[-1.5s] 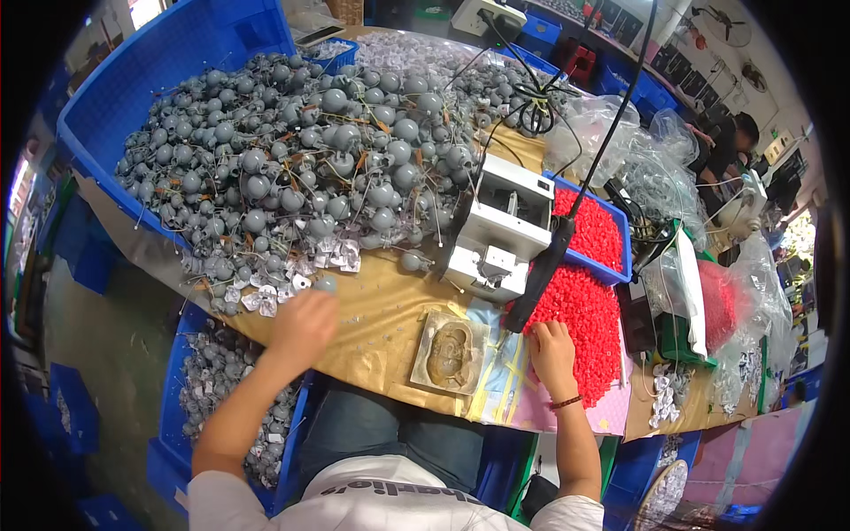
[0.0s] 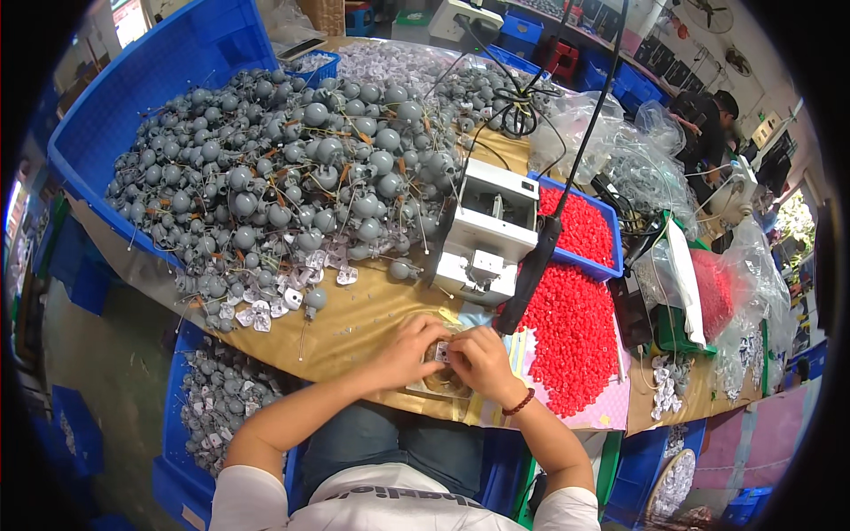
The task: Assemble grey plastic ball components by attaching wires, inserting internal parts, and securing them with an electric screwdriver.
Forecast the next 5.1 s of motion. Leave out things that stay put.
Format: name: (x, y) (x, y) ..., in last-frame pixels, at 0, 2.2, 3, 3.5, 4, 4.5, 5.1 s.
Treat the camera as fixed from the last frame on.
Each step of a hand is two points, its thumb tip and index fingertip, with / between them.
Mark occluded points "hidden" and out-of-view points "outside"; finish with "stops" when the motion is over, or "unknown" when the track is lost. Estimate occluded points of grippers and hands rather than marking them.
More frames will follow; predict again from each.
grey plastic ball with wires: hidden (427, 357) (419, 388) (423, 382) (456, 375) (484, 367) (498, 342)
left hand: (437, 354)/(444, 335) (441, 378)/(443, 346) (422, 396)/(427, 373) (427, 392)/(431, 368) (436, 380)/(446, 353) (436, 369)/(445, 353) (432, 375)/(443, 356)
right hand: (453, 355)/(455, 350) (476, 344)/(471, 333) (448, 376)/(442, 359) (451, 376)/(443, 351) (458, 382)/(447, 359) (484, 384)/(484, 362) (483, 357)/(493, 338)

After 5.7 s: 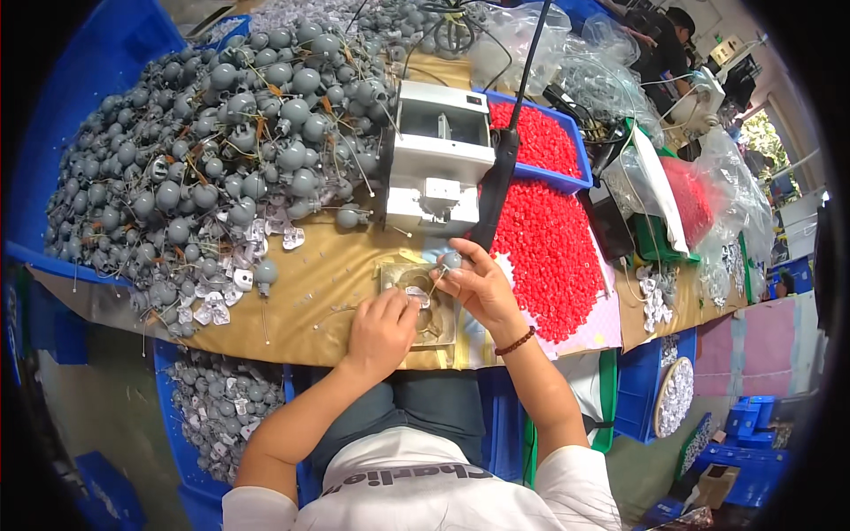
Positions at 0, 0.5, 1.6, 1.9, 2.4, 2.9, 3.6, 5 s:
grey plastic ball with wires: (450, 260) (458, 271) (461, 265) (459, 270) (431, 280) (420, 283) (422, 300) hidden
left hand: (407, 323)/(415, 301) (406, 320)/(414, 298) (408, 322)/(412, 300) (408, 322)/(412, 300) (406, 321)/(411, 300) (405, 316)/(410, 304) (414, 308)/(416, 288) (413, 305)/(415, 283)
right hand: (452, 275)/(450, 244) (451, 274)/(455, 254) (458, 270)/(453, 244) (461, 282)/(450, 255) (426, 290)/(431, 281) (419, 300)/(426, 275) (489, 208)/(517, 180) (425, 229)/(431, 220)

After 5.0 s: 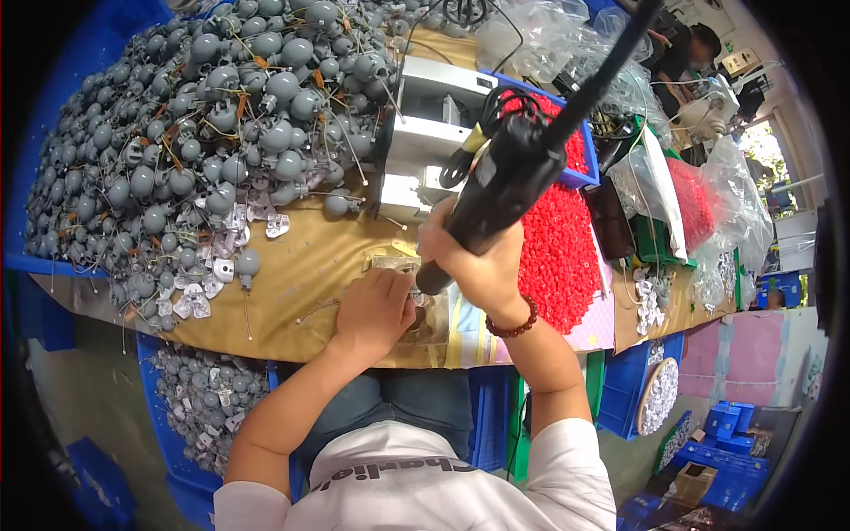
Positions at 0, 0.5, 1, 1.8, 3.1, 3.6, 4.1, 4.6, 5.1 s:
black electric screwdriver: (494, 192) (497, 270) (485, 286) (515, 196) (502, 186) stops
grey plastic ball with wires: hidden hidden hidden (416, 295) (362, 329) hidden hidden hidden hidden
small white plastic plate: hidden hidden hidden hidden hidden hidden (303, 282) (410, 298) (407, 294)
small red plastic insert: hidden hidden hidden hidden hidden hidden hidden (506, 249) (481, 267)
left hand: (406, 304)/(408, 280) (407, 305)/(412, 281) (406, 305)/(407, 284) (410, 303)/(406, 274) (346, 344)/(355, 321) (280, 238)/(283, 224) (299, 286)/(303, 271) (408, 310)/(409, 287) (362, 156)/(370, 121)
right hand: (426, 231)/(433, 221) (424, 293)/(415, 275) (417, 305)/(412, 295) (504, 212)/(517, 196) (441, 273)/(436, 263) (496, 259)/(495, 249) (495, 255)/(500, 252) (501, 262)/(503, 253) (412, 309)/(414, 302)

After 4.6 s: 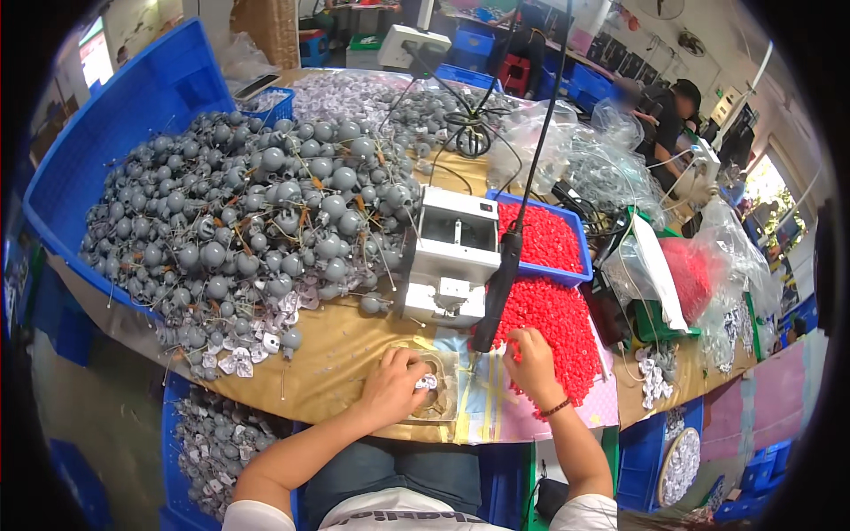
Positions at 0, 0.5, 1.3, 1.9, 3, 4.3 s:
grey plastic ball with wires: hidden hidden (389, 206) (407, 390) (406, 404) (465, 357)
small red plastic insert: (509, 342) (486, 356) (433, 384) hidden hidden hidden
left hand: (424, 391)/(425, 373) (392, 267)/(399, 240) (401, 238)/(399, 178) (403, 407)/(411, 369) (414, 419)/(420, 411) (406, 397)/(421, 380)
right hand: (505, 354)/(506, 345) (428, 391)/(430, 384) (452, 364)/(461, 343) (448, 366)/(445, 354) (437, 397)/(428, 380) (460, 372)/(466, 356)

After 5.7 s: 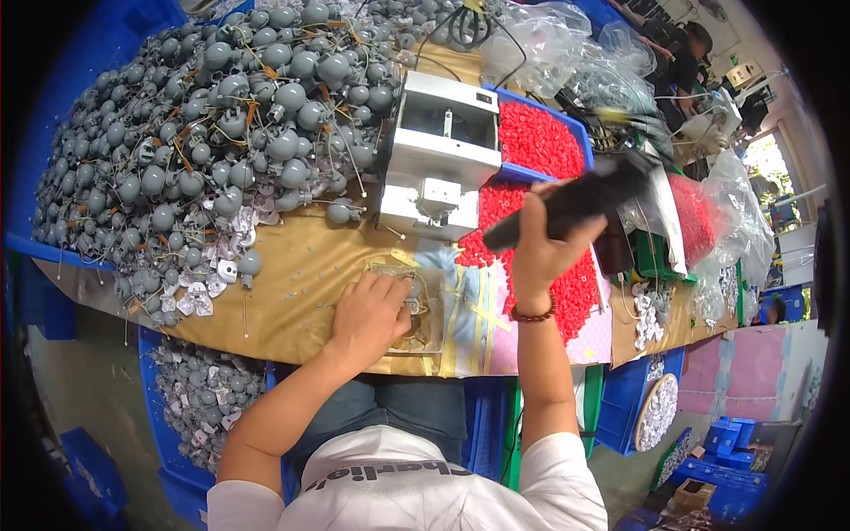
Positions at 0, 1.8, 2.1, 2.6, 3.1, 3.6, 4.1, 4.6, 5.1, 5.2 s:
black electric screwdriver: (574, 203) (487, 263) (491, 290) (475, 256) (493, 199) stops
left hand: (401, 310)/(407, 287) (399, 311)/(404, 286) (398, 312)/(404, 288) (403, 310)/(401, 286) (402, 314)/(405, 292) (404, 313)/(405, 290) (226, 386)/(229, 378) (273, 226)/(271, 216) (274, 219)/(275, 209) (273, 215)/(274, 207)
right hand: (532, 192)/(586, 176) (411, 285)/(424, 269) (416, 298)/(404, 290) (411, 288)/(427, 261) (445, 277)/(454, 257) (419, 258)/(419, 250) (495, 269)/(493, 257) (493, 265)/(495, 258) (501, 266)/(500, 255) (496, 270)/(495, 261)

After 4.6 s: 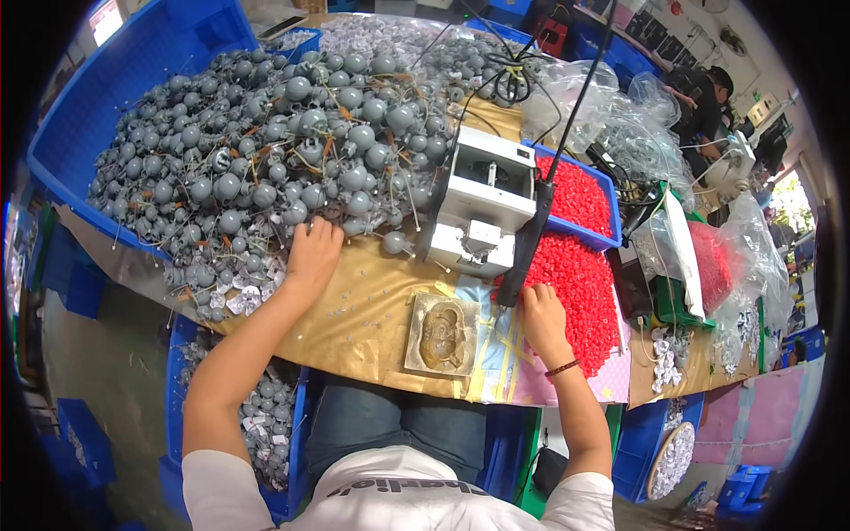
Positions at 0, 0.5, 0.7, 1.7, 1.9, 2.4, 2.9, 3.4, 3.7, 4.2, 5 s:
small white plastic plate: hidden hidden hidden (394, 324) (383, 334) (448, 332) (440, 326) (438, 327) (446, 328) stops
small red plastic insert: hidden (528, 293) (521, 297) (498, 315) (496, 318) hidden hidden hidden (446, 330) stops
tangled bunch of grey wired balls: hidden hidden hidden hidden hidden hidden (388, 90) (409, 101) (418, 96) (360, 48) (340, 57)
left hand: (329, 248)/(328, 239) (331, 242)/(333, 233) (330, 238)/(331, 232) (376, 345)/(387, 331) (375, 347)/(379, 333) (441, 339)/(448, 321) (404, 254)/(405, 242) (410, 88)/(414, 82) (402, 74)/(395, 71) outside outside
right hand: (523, 304)/(525, 299) (531, 304)/(530, 294) (526, 307)/(526, 299) (499, 327)/(498, 318) (498, 330)/(497, 320) (456, 335)/(459, 327) (441, 331)/(451, 327) (442, 343)/(442, 334) (457, 334)/(459, 319) (467, 327)/(464, 316) (463, 332)/(458, 322)

